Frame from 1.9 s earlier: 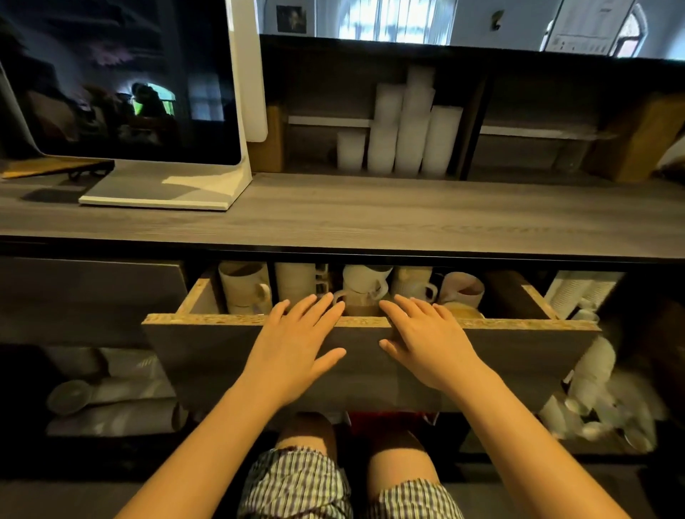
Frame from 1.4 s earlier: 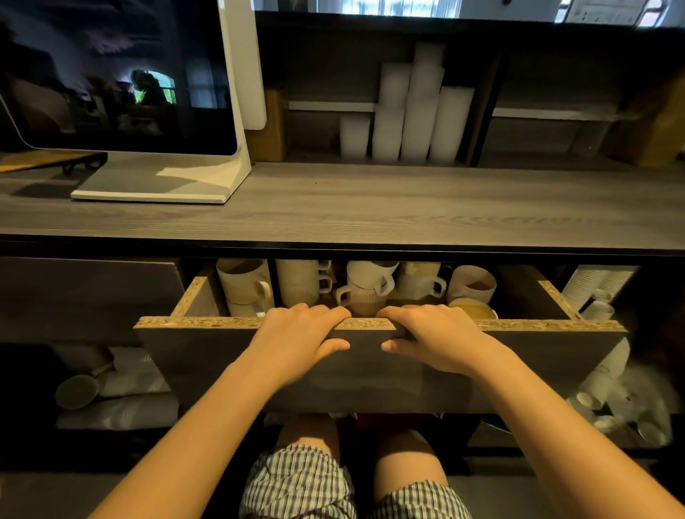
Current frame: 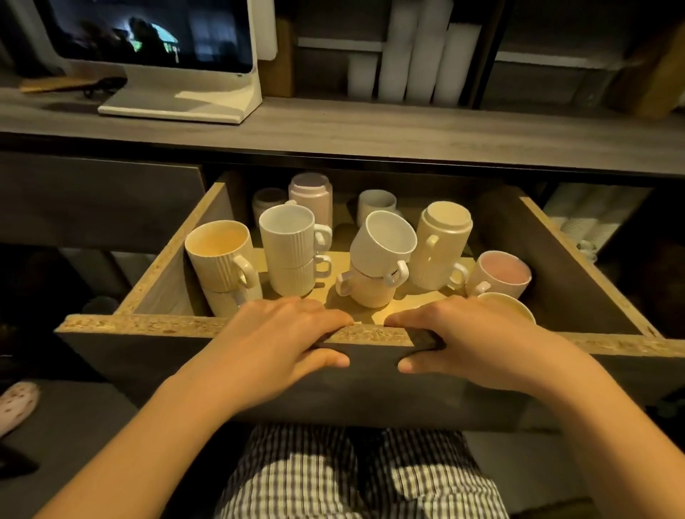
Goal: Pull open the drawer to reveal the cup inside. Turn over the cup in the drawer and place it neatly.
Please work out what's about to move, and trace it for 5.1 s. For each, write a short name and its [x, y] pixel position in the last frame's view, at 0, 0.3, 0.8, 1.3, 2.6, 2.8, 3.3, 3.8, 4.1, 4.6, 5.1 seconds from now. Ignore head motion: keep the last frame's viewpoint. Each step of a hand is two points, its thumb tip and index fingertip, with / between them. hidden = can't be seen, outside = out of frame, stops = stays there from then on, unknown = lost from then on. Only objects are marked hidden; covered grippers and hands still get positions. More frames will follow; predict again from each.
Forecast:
yellow ribbed mug: [223, 255] [223, 255] [223, 255] [218, 255] [270, 269] [284, 289] [289, 310] [288, 309] [287, 307] [281, 303] [279, 299]
white ribbed mug: [233, 299] [233, 299] [233, 299] [233, 299] [233, 299] [233, 299] [233, 299] [232, 296] [233, 298] [221, 326] [221, 320]
left hand: [363, 347]/[378, 295] [367, 359]/[384, 306] [297, 291]/[318, 262] [225, 264]/[218, 209] [271, 288]/[285, 234] [284, 308]/[298, 270] [288, 332]/[303, 295] [264, 291]/[246, 264] [258, 302]/[248, 271] [233, 338]/[255, 295] [266, 315]/[282, 282]
right hand: [385, 359]/[362, 308] [389, 370]/[364, 318] [334, 286]/[320, 277] [235, 253]/[220, 223] [259, 300]/[267, 240] [272, 323]/[285, 271] [280, 346]/[290, 292] [288, 339]/[276, 288] [283, 341]/[273, 288] [277, 338]/[275, 288] [282, 315]/[275, 276]

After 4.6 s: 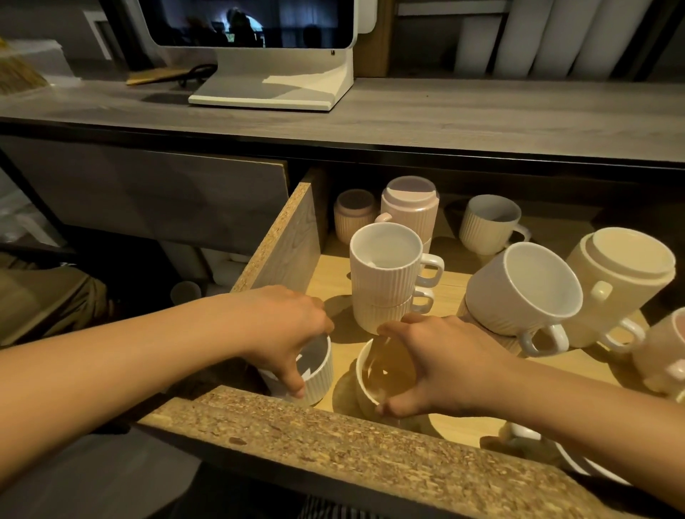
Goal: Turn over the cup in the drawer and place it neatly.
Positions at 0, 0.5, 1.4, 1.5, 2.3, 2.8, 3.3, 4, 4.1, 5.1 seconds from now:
yellow ribbed mug: [387, 378] [392, 384] [470, 414] [470, 414] [470, 414] [470, 414] [470, 414] [470, 414] [470, 414] [421, 402]
white ribbed mug: [300, 371] [305, 380] [394, 386] stops
white ribbed mug: [578, 458] [578, 458] [592, 444] [596, 443] outside outside outside [623, 415] [608, 416] [538, 413]
left hand: [312, 387]/[338, 327] [355, 369]/[374, 319] [533, 421]/[537, 376] [532, 415]/[538, 372] [641, 378]/[630, 248] [658, 301]/[613, 138] [653, 373]/[683, 187] [492, 400]/[497, 343] [481, 405]/[492, 346] [437, 415]/[457, 353]
right hand: [370, 406]/[366, 327] [379, 377]/[368, 313] [549, 448]/[569, 407] [551, 450]/[568, 398] outside outside outside [575, 424]/[574, 349] [562, 427]/[564, 356] [556, 394]/[531, 378]

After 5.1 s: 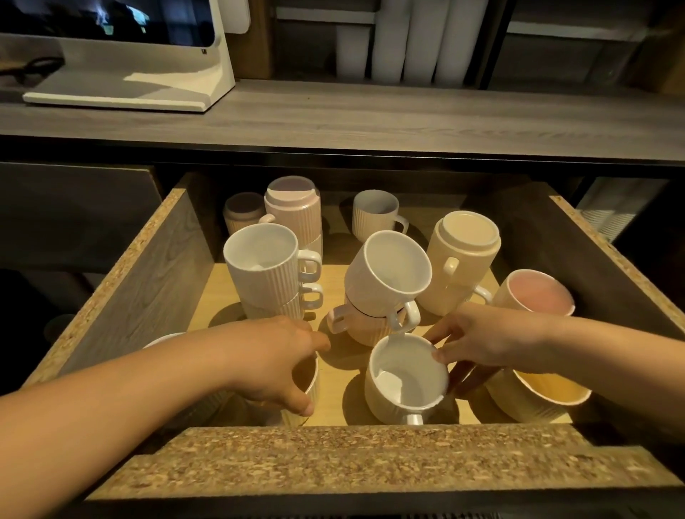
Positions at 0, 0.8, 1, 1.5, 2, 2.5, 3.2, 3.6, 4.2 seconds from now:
white ribbed mug: [406, 379] [381, 380] stops
white ribbed mug: [387, 273] [387, 273] [387, 273] [393, 270] [468, 298] [448, 334] [467, 380] [470, 374] [470, 374]
yellow ribbed mug: [537, 387] [537, 387] [537, 387] [537, 387] [537, 387] [537, 387] [537, 387] [574, 389] [571, 384]
left hand: [322, 402]/[343, 339] [329, 382]/[344, 325] [371, 314]/[374, 252] [398, 280]/[400, 218] [464, 307]/[475, 246] [423, 379]/[432, 316] [411, 408]/[426, 340] [477, 370]/[489, 316] [485, 403]/[508, 332]
right hand: [424, 359]/[408, 349] [425, 280]/[420, 264] [404, 292]/[384, 224] [386, 292]/[372, 222] [460, 310]/[451, 256] [441, 342]/[430, 287] [461, 394]/[434, 325] [522, 357]/[515, 334] [557, 402]/[502, 325]

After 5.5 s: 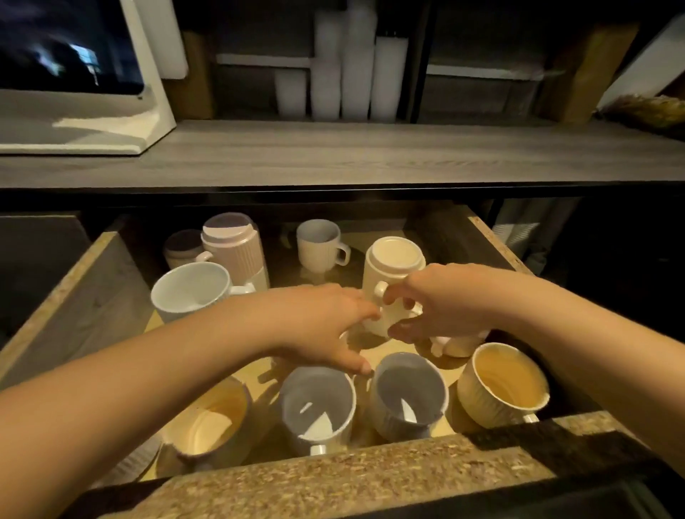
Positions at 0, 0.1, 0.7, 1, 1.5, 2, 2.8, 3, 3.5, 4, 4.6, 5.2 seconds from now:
white ribbed mug: [193, 291] [193, 291] [200, 299] [204, 299] [197, 298] [191, 299] [109, 305] [122, 323] [135, 343] [137, 360] [150, 355] [151, 357]
white ribbed mug: [213, 350] [213, 350] [213, 350] [213, 350] [213, 350] [213, 350] [213, 350] [213, 350] [213, 350] [215, 338] [230, 332] [212, 335]
left hand: [378, 361]/[393, 305] [342, 352]/[359, 297] [216, 311]/[197, 248] [221, 311]/[193, 264] [213, 316]/[194, 265] [189, 316]/[190, 255] [103, 316]/[113, 262] [116, 332]/[121, 284] [129, 346]/[125, 307] [190, 346]/[193, 311] [175, 357]/[188, 303] [173, 348]/[181, 308]
right hand: [382, 329]/[372, 299] [351, 318]/[341, 289] [236, 296]/[236, 282] [239, 295]/[243, 290] [222, 315]/[233, 312] [191, 317]/[166, 253] [75, 324]/[116, 272] [82, 344]/[125, 291] [107, 359]/[131, 303] [212, 352]/[193, 299] [225, 346]/[202, 296] [193, 345]/[199, 295]

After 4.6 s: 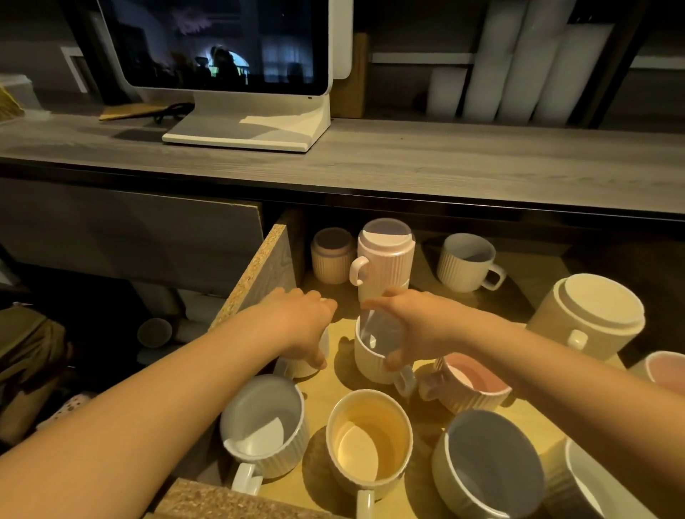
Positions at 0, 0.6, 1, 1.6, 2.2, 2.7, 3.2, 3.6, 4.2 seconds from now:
white ribbed mug: [305, 351] [304, 352] [299, 342] [293, 327] stops
white ribbed mug: [382, 347] [368, 348] [380, 342] stops
pink ribbed mug: [471, 383] [471, 383] [471, 383] [468, 373] [461, 367] [461, 364] [467, 366] [481, 370] [481, 370]
left hand: [326, 359]/[337, 304] [324, 349]/[330, 308] [369, 336]/[365, 286] [399, 354]/[392, 297] [400, 356]/[396, 299] [399, 357]/[393, 299] [403, 354]/[398, 298] [509, 331]/[507, 276] [602, 348]/[580, 269]
right hand: [375, 361]/[353, 301] [347, 353]/[351, 300] [367, 330]/[369, 285] [431, 363]/[450, 337] [443, 375]/[437, 321] [455, 377]/[431, 319] [458, 368]/[434, 315] [535, 288]/[511, 251] [562, 311]/[579, 262]

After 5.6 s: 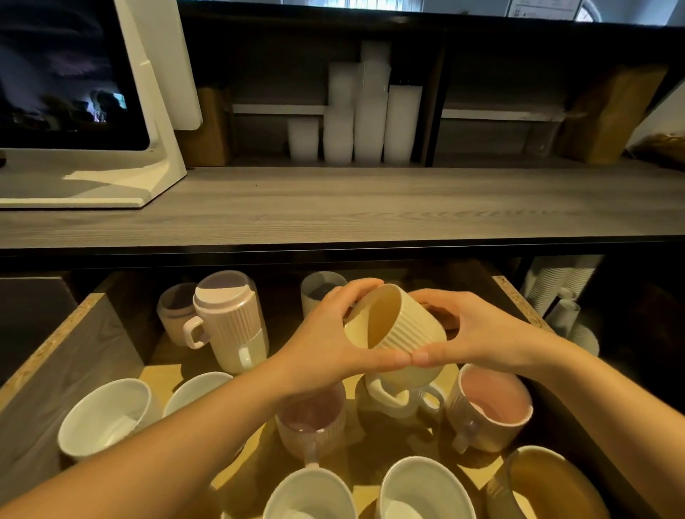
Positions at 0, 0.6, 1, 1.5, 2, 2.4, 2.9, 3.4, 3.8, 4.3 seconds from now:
pink ribbed mug: [311, 419] [311, 419] [311, 419] [311, 419] [311, 419] [315, 416] [326, 416] stops
yellow ribbed mug: [396, 335] [391, 315] [419, 351] [437, 365] [403, 389] [395, 403] [399, 403] [405, 404] stops
pink ribbed mug: [488, 407] [488, 407] [488, 407] [488, 407] [488, 407] [488, 407] [488, 407] [488, 409] [476, 396] [479, 399]
left hand: [408, 355]/[386, 276] [383, 337]/[376, 276] [431, 370]/[417, 301] [403, 386]/[411, 335] [366, 369]/[364, 326] [344, 422]/[349, 349] [386, 398]/[387, 338] [427, 418]/[426, 350] [424, 413]/[428, 348] [424, 414]/[428, 347]
right hand: [410, 362]/[383, 306] [429, 318]/[389, 285] [414, 371]/[400, 299] [430, 380]/[418, 312] [387, 410]/[381, 337] [384, 425]/[372, 352] [430, 371]/[430, 337] [449, 398]/[468, 370] [458, 410]/[445, 358] [471, 414]/[446, 367]

